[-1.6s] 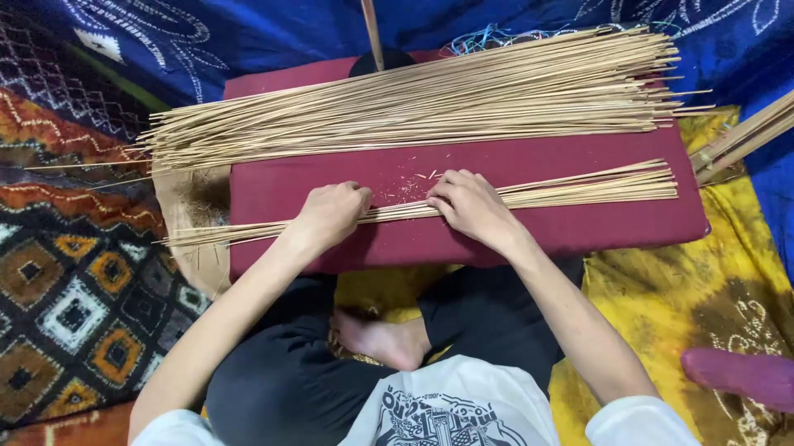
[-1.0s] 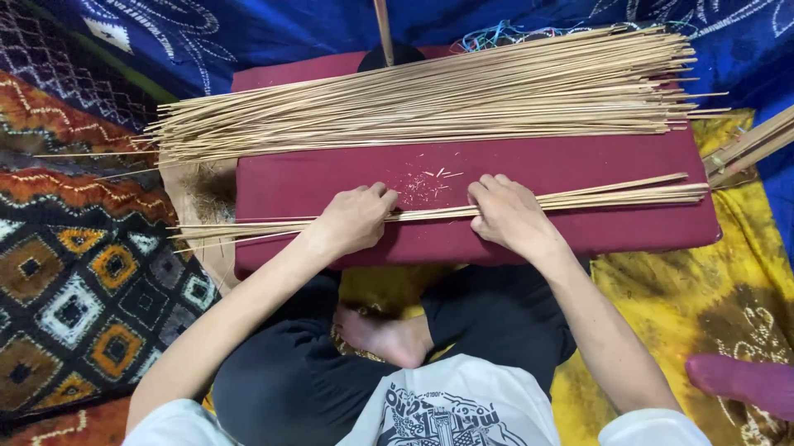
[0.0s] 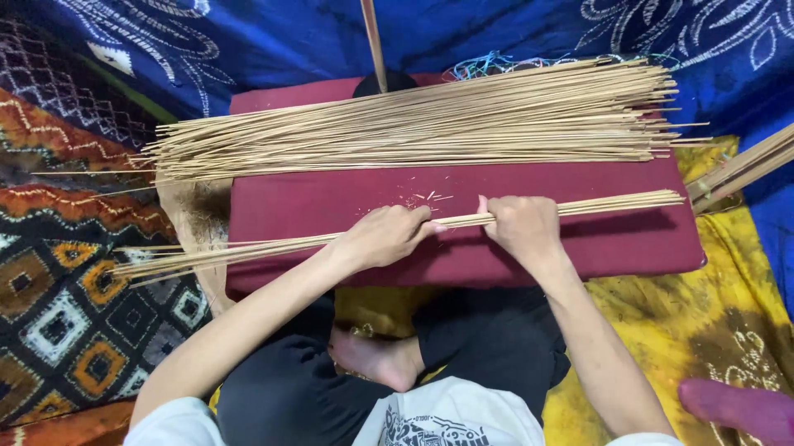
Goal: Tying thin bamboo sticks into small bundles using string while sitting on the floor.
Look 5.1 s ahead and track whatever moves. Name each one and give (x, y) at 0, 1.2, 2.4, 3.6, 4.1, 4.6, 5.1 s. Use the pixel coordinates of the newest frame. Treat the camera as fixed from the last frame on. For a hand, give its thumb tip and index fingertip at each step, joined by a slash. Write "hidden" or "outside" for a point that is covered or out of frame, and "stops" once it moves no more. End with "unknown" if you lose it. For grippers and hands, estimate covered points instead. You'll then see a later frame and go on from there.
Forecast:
small bundle of bamboo sticks: (403, 229) (316, 227) (347, 234) (383, 228) (394, 230) (401, 230) (399, 234)
left hand: (438, 225)/(421, 231) (442, 217)/(429, 222) (447, 227)/(431, 230) (397, 232)/(410, 221) (393, 235)/(406, 224) (393, 234)/(398, 215) (407, 185)/(401, 157)
right hand: (486, 210)/(498, 221) (651, 169)/(618, 139) (454, 224)/(473, 210) (491, 225)/(488, 205) (485, 229)/(485, 210) (485, 229)/(485, 212) (488, 203)/(488, 181)

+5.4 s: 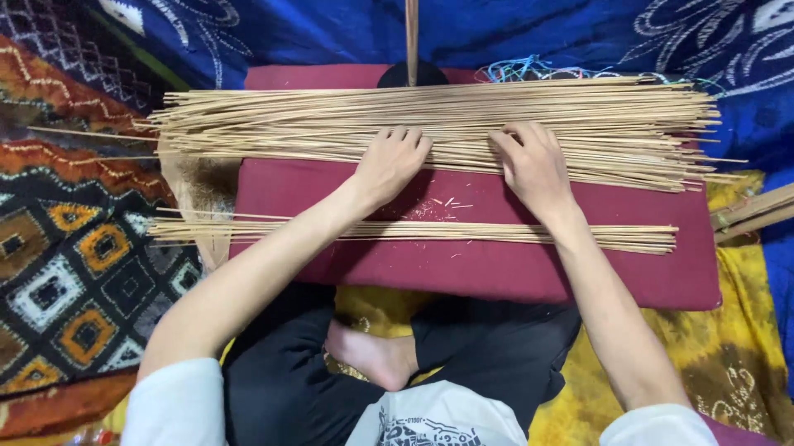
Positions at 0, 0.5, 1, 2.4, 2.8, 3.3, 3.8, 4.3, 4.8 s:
single thin bamboo stick: hidden hidden (361, 224) (370, 204) (343, 208) (266, 213) (205, 203) stops
left hand: (417, 151)/(421, 144) (428, 150)/(433, 136) (410, 219)/(425, 215) (413, 205)/(417, 217) (416, 204)/(421, 207) (420, 208)/(417, 214) (425, 209)/(428, 216) (422, 214)/(435, 215) (418, 212)/(426, 222)
right hand: (497, 147)/(490, 138) (503, 150)/(491, 147) (466, 209)/(461, 203) (449, 206)/(440, 197) (484, 201)/(478, 195) (461, 208)/(453, 205) (464, 214)/(457, 205) (472, 215)/(462, 212) (477, 210)/(467, 209)

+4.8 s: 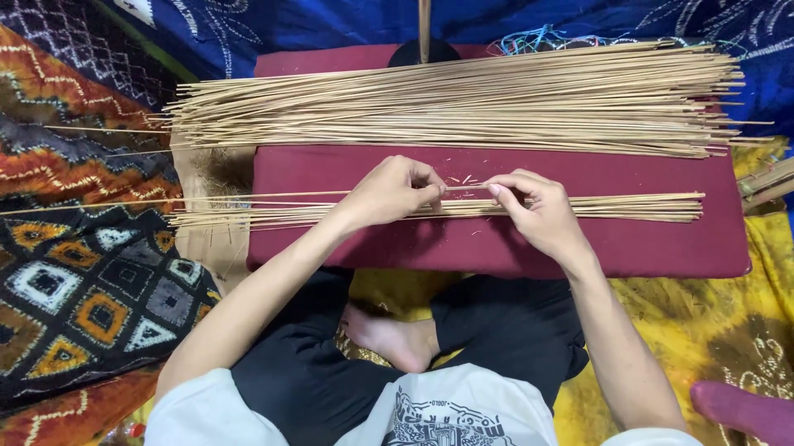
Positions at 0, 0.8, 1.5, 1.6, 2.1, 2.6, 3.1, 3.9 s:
single thin bamboo stick: (221, 197) (207, 185) (200, 186) (200, 185) (210, 213) (217, 205) (208, 199) (225, 188)
left hand: (435, 196)/(443, 205) (450, 195)/(421, 203) (452, 193)/(429, 198) (454, 193)/(428, 197) (449, 199)/(450, 202) (446, 190)/(446, 198) (442, 191)/(435, 201) (438, 180)/(428, 192)
right hand: (495, 191)/(484, 190) (481, 194)/(469, 193) (490, 185)/(481, 186) (476, 192)/(467, 189) (478, 193)/(472, 190) (490, 187)/(491, 181) (471, 192)/(468, 172) (482, 181)/(479, 173)

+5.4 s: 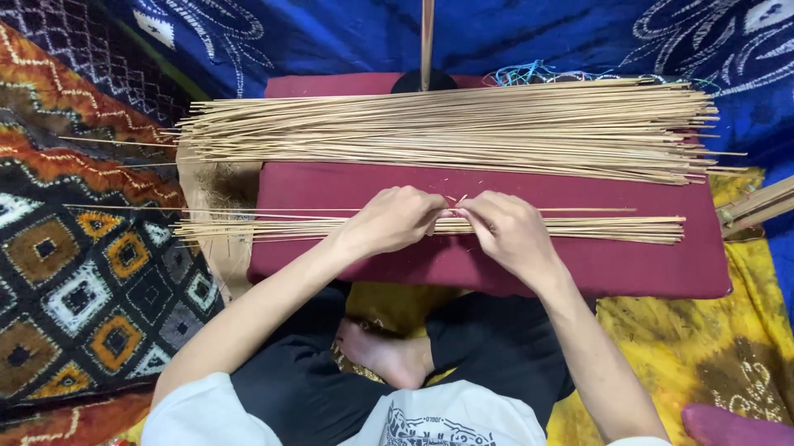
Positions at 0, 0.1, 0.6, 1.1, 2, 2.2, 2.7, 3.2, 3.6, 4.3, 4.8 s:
single thin bamboo stick: (354, 209) (343, 205) (381, 208) (394, 205) (436, 204) (452, 199) (468, 203) (496, 195) (510, 200) (549, 201) (566, 199)
left hand: (435, 209)/(434, 224) (434, 208)/(431, 221) (438, 208)/(436, 223) (432, 204)/(431, 218) (440, 205)/(434, 217) (431, 203)/(429, 214) (438, 205)/(440, 215) (426, 199)/(430, 206) (432, 204)/(436, 213) (434, 201)/(431, 215) (436, 205)/(435, 219)
right hand: (465, 212)/(460, 208) (472, 211)/(469, 205) (464, 214)/(459, 208) (478, 207)/(476, 201) (473, 209)/(468, 204) (487, 204)/(483, 199) (467, 208)/(466, 205) (494, 198)/(495, 197) (472, 206)/(473, 203) (482, 203)/(482, 202) (467, 207)/(467, 204)

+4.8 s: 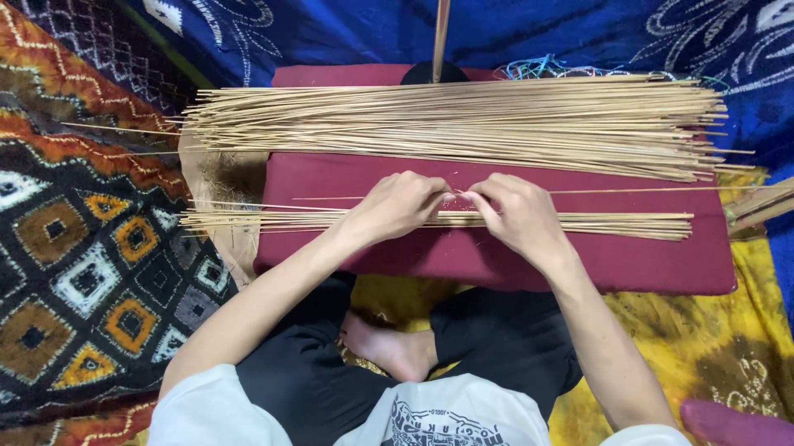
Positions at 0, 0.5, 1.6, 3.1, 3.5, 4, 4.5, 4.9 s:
single thin bamboo stick: (573, 191) (590, 186) (646, 189) (668, 204) (666, 199) (664, 191) (667, 191) (671, 197)
left hand: (441, 196)/(440, 210) (438, 197)/(437, 210) (427, 196)/(428, 206) (424, 200)/(430, 212) (419, 196)/(425, 202) (418, 192)/(423, 195) (420, 200)/(433, 207) (423, 200)/(424, 207)
right hand: (472, 198)/(472, 195) (473, 198)/(472, 194) (459, 194)/(458, 192) (462, 204)/(448, 201) (466, 200)/(454, 197) (472, 196)/(460, 193) (462, 200)/(454, 196) (460, 198)/(452, 193)

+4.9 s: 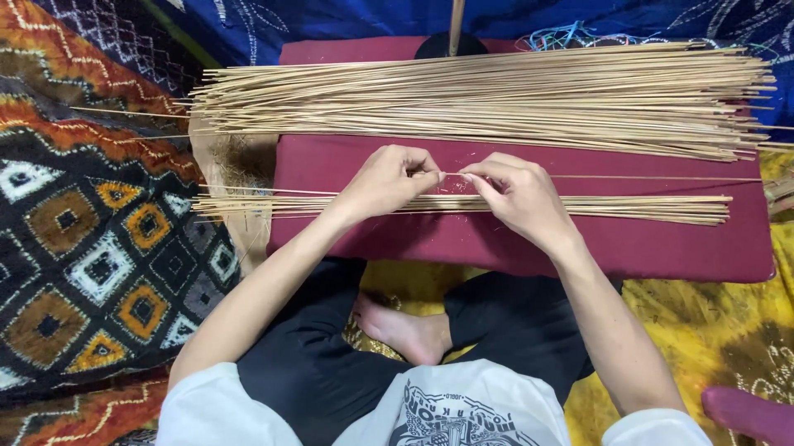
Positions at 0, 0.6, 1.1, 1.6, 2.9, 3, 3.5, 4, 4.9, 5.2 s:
single thin bamboo stick: (701, 178) (695, 173) (691, 166) (688, 169) (685, 180) (686, 181) (687, 197) (690, 190) (696, 181) (689, 193)
left hand: (433, 183)/(434, 191) (428, 178)/(438, 183) (434, 179)/(445, 194) (428, 177)/(438, 189) (429, 177)/(442, 177) (435, 181)/(446, 184) (437, 176)/(448, 174) (436, 178)/(450, 175) (442, 181)/(446, 185) (432, 176)/(443, 178)
right hand: (472, 181)/(463, 175) (487, 175)/(478, 171) (470, 179)/(463, 173) (478, 176)/(473, 171) (476, 172)/(472, 168) (465, 180)/(459, 174) (478, 179)/(467, 176) (472, 180)/(462, 176) (465, 182)/(457, 179) (475, 177)/(466, 173)

